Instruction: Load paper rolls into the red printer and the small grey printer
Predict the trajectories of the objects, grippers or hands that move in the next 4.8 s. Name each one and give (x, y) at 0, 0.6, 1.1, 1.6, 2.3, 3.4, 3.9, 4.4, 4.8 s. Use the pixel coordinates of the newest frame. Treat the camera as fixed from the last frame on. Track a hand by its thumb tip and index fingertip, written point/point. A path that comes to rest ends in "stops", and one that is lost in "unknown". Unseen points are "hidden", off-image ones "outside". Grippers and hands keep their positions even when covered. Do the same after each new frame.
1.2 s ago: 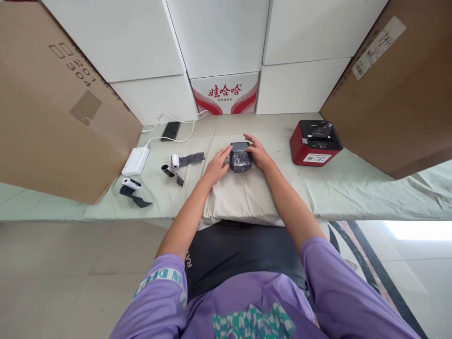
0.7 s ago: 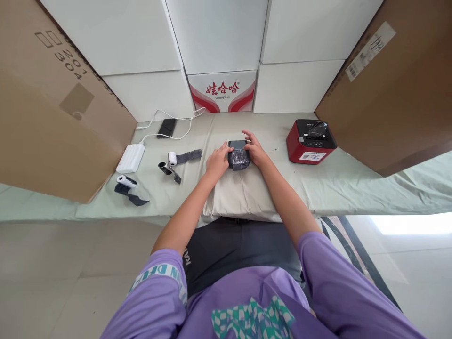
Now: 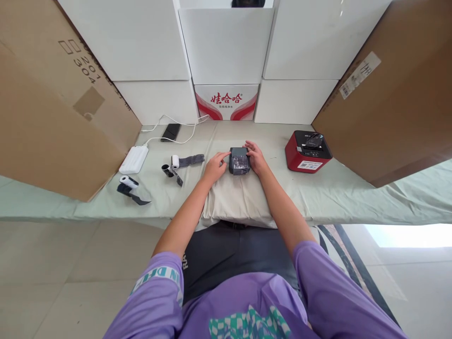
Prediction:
small grey printer: (239, 160) (239, 161) (238, 161) (237, 158) (272, 127) stops
red printer: (308, 152) (308, 152) (308, 152) (308, 152) (308, 152) (299, 154) (228, 154) (231, 158) (232, 160)
left hand: (223, 164)/(231, 153) (223, 163)/(230, 149) (222, 163)/(229, 147) (223, 163)/(230, 149) (227, 165)/(235, 153) (222, 161)/(227, 151) (209, 147)/(217, 143) unknown
right hand: (248, 155)/(246, 142) (245, 165)/(244, 144) (239, 154)/(241, 158) (229, 166)/(242, 143) (265, 135)/(276, 120) (288, 159)/(318, 147) (215, 167)/(238, 147) (218, 170)/(243, 154) (259, 136)/(255, 138)

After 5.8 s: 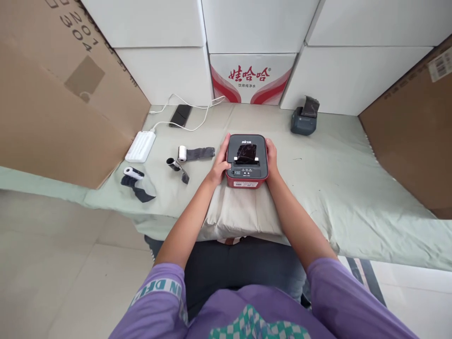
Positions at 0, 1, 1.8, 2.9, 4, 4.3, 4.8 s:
white paper roll with dark tail: (133, 175) (133, 175) (133, 175) (133, 175) (193, 137) (252, 159) (247, 158)
black paper roll: hidden (247, 149) (246, 151) (146, 153) (152, 160) stops
left hand: (232, 159)/(233, 135) (231, 159)/(232, 133) (244, 155)/(246, 157) (160, 153)/(150, 146) (193, 152)/(187, 136) (251, 161)/(246, 154) (240, 156)/(243, 155)

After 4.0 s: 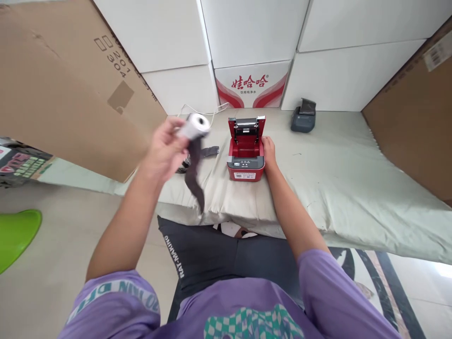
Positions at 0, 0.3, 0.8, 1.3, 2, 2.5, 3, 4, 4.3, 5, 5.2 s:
small grey printer: (303, 119) (303, 119) (303, 119) (303, 119) (303, 119) (303, 119) (303, 119) (303, 119) (289, 127) (260, 143) (260, 144)
red printer: (246, 155) (247, 158) (247, 157) (248, 155) (250, 155) (249, 156) (254, 156) (321, 147) stops
white paper roll with dark tail: (194, 128) (248, 152) (246, 154) (245, 161) hidden hidden hidden hidden hidden hidden hidden
left hand: (193, 138)/(190, 131) (249, 155)/(244, 149) (240, 153)/(243, 152) (244, 131)/(246, 125) (244, 144)/(245, 156) (238, 147)/(246, 155) (236, 156)/(237, 143) (276, 157)/(284, 150) (249, 142)/(255, 140) (243, 149)/(253, 144) (243, 150)/(252, 145)
right hand: (262, 132)/(260, 143) (262, 133)/(260, 142) (261, 134)/(259, 142) (261, 135)/(258, 142) (266, 131)/(260, 143) (265, 132)/(260, 144) (268, 132)/(264, 137) (347, 102)/(352, 104) unknown

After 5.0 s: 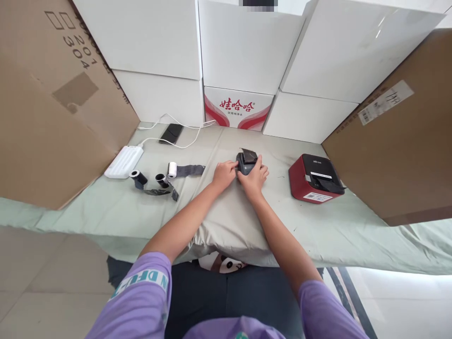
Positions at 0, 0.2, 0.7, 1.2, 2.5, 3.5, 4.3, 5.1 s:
thin paper roll with dark tail: hidden hidden hidden hidden (248, 162) (248, 162) (251, 160) (103, 183)
left hand: (231, 168)/(241, 164) (231, 169)/(240, 165) (230, 171)/(237, 168) (230, 167)/(237, 163) (232, 165)/(241, 151) (237, 165)/(243, 153) (244, 161)/(247, 159) (106, 185)/(100, 176)
right hand: (240, 172)/(260, 156) (239, 172)/(261, 156) (239, 172)/(260, 157) (240, 170)/(261, 156) (280, 160)/(266, 161) (274, 160)/(264, 161) (270, 161)/(264, 161) (269, 159)/(261, 162)

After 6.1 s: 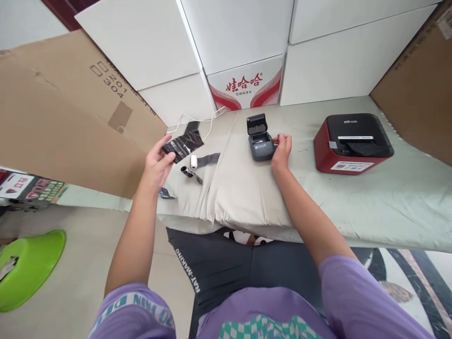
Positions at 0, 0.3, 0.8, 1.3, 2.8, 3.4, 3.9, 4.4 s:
small grey printer: (261, 146) (261, 145) (262, 148) (262, 148) (262, 149) (263, 150) (260, 144) (292, 105)
black paper roll: (177, 149) (213, 141) (257, 129) (259, 129) hidden hidden hidden hidden
left hand: (177, 154)/(172, 138) (223, 146)/(213, 136) (259, 137)/(255, 130) (260, 140)/(257, 135) unknown
right hand: (282, 133)/(278, 138) (281, 134)/(278, 137) (281, 135)/(278, 137) (280, 134)/(278, 137) (274, 136)/(275, 134) (269, 139)/(271, 135) (252, 154)/(272, 138) (283, 118)/(304, 107)

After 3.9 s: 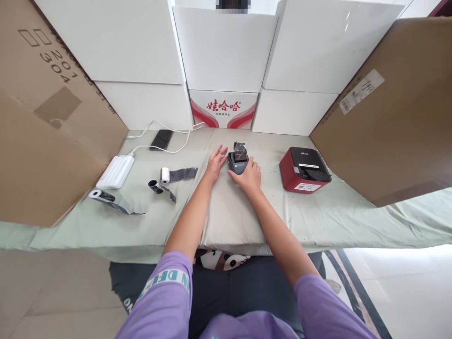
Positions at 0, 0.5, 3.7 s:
small grey printer: (238, 162) (264, 133) (278, 141)
red printer: (304, 170) (304, 170) (249, 165)
left hand: (223, 157)/(222, 144) (223, 152)/(222, 145) (236, 155)/(235, 144)
right hand: (230, 171)/(248, 158) (257, 142)/(272, 137) (235, 179)/(265, 171)

